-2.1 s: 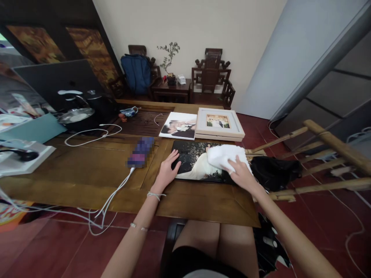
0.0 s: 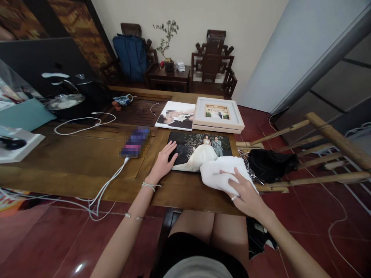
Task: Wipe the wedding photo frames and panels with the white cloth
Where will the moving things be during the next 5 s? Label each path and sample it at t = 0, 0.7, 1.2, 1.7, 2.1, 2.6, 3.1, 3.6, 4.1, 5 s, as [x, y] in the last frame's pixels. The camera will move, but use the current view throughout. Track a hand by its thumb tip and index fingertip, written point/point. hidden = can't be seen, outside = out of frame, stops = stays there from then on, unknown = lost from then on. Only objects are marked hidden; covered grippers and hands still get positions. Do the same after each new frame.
white cloth: [226, 175] [223, 156] [220, 140] [225, 164] [220, 143] [224, 163] [221, 137] [225, 168] [222, 139] [222, 139]
right hand: [229, 187]/[220, 185] [221, 165]/[216, 163] [219, 143]/[218, 146] [225, 175]/[219, 172] [219, 147]/[219, 151] [223, 174]/[218, 171] [219, 140]/[219, 144] [225, 179]/[218, 176] [219, 143]/[216, 143] [217, 142]/[216, 143]

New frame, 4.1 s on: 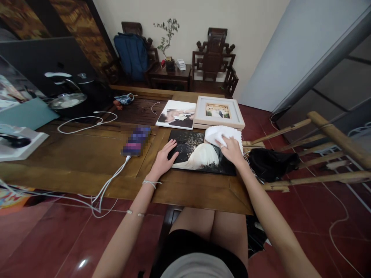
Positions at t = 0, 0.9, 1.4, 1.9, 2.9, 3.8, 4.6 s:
white cloth: [223, 137] [222, 138] [223, 158] [223, 143] [223, 145] [221, 140] [217, 133]
right hand: [219, 142]/[217, 142] [217, 141]/[216, 141] [221, 165]/[218, 166] [219, 149]/[217, 147] [219, 150]/[218, 150] [216, 144]/[215, 144] [210, 134]/[209, 135]

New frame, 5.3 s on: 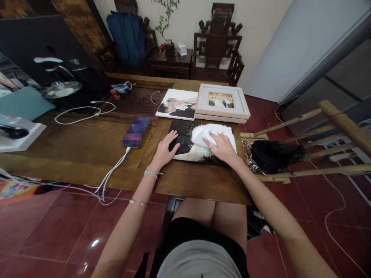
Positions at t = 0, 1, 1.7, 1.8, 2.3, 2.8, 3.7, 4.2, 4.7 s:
white cloth: [213, 137] [206, 125] [225, 138] [222, 132] [201, 153] [195, 125] [225, 164] [224, 124] [225, 163]
left hand: [180, 144]/[181, 135] [177, 142]/[181, 135] [177, 143]/[181, 135] [177, 142]/[181, 134] [172, 139]/[177, 130] [179, 144]/[182, 136] stops
right hand: [207, 141]/[205, 140] [198, 128]/[196, 126] [218, 143]/[216, 142] [212, 134]/[210, 133] [198, 164]/[192, 161] [188, 125]/[187, 126] [222, 174]/[217, 173] [219, 125]/[219, 129] [221, 168]/[217, 169]

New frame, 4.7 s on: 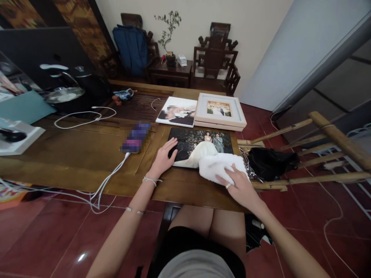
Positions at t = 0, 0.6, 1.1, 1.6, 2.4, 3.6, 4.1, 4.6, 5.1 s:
white cloth: [223, 169] [223, 136] [221, 158] [222, 138] [221, 131] [225, 162] [211, 133] [210, 168] [204, 129]
right hand: [219, 175]/[215, 176] [218, 139]/[218, 142] [217, 165]/[215, 166] [216, 142]/[214, 142] [216, 133]/[215, 135] [220, 170]/[215, 166] [203, 134]/[202, 133] [206, 178]/[198, 173] [195, 130]/[195, 132]

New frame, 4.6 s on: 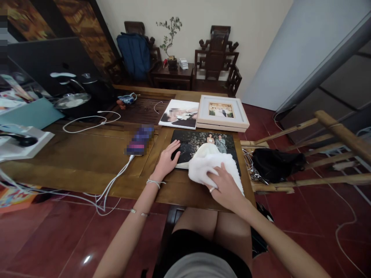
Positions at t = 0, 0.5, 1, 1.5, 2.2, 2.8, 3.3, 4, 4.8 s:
white cloth: [213, 170] [206, 131] [205, 163] [188, 147] [188, 133] [227, 155] [225, 139] [223, 139] [224, 150]
left hand: [180, 152]/[183, 144] [180, 152]/[183, 144] [179, 151]/[183, 143] [167, 146]/[172, 135] [179, 152]/[183, 144] stops
right hand: [209, 180]/[201, 175] [197, 132]/[197, 133] [201, 171]/[194, 167] [184, 159]/[179, 153] [178, 133]/[178, 129] [223, 167]/[218, 162] [226, 154]/[212, 147] [228, 154]/[214, 148] [232, 166]/[215, 162]

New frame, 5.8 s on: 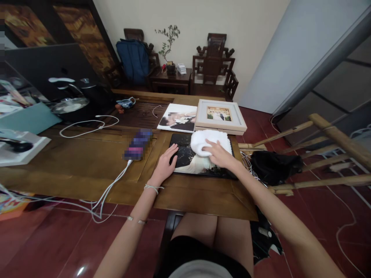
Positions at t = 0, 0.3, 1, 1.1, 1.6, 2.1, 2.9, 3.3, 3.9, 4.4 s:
white cloth: [210, 143] [209, 147] [205, 138] [203, 148] [203, 144] [198, 166] [218, 139] [230, 174] [224, 140] [225, 174]
right hand: [215, 157]/[201, 151] [210, 162]/[196, 156] [203, 151]/[192, 144] [203, 163]/[190, 158] [201, 160]/[188, 153] [204, 182]/[189, 181] [218, 152]/[206, 146] [241, 195]/[225, 195] [227, 153]/[213, 148] [236, 196]/[216, 192]

